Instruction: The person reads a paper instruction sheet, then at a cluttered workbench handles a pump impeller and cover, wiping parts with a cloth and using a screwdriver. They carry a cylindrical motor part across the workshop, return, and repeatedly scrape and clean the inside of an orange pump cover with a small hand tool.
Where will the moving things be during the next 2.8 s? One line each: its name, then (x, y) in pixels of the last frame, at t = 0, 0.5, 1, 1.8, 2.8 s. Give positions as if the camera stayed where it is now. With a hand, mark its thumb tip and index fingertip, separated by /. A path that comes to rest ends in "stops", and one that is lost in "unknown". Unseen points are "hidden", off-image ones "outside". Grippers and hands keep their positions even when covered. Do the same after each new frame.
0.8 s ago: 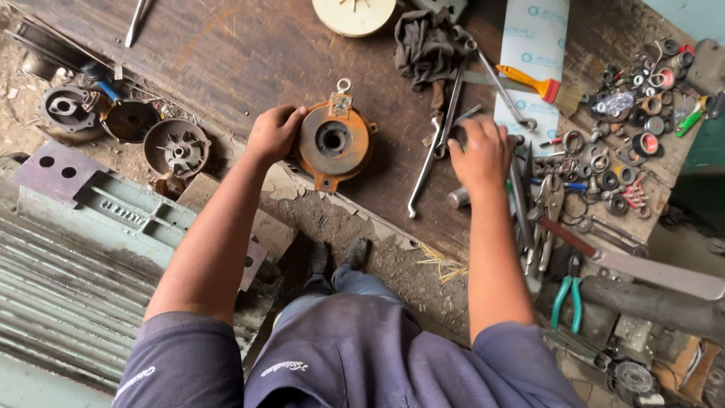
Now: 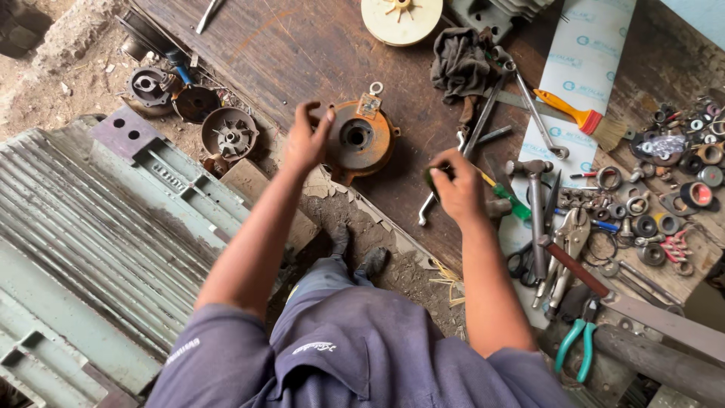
orange pump cover: (358, 137) (367, 137) (373, 145) stops
small green scraping tool: (435, 178) (385, 158) (391, 158) (401, 159) (382, 176)
left hand: (336, 109)/(317, 99) (355, 122)/(343, 94) (362, 128)/(351, 111) stops
right hand: (437, 168)/(440, 162) (372, 162)/(380, 144) (388, 167)/(388, 158) (395, 167)/(392, 161) (406, 168)/(404, 162)

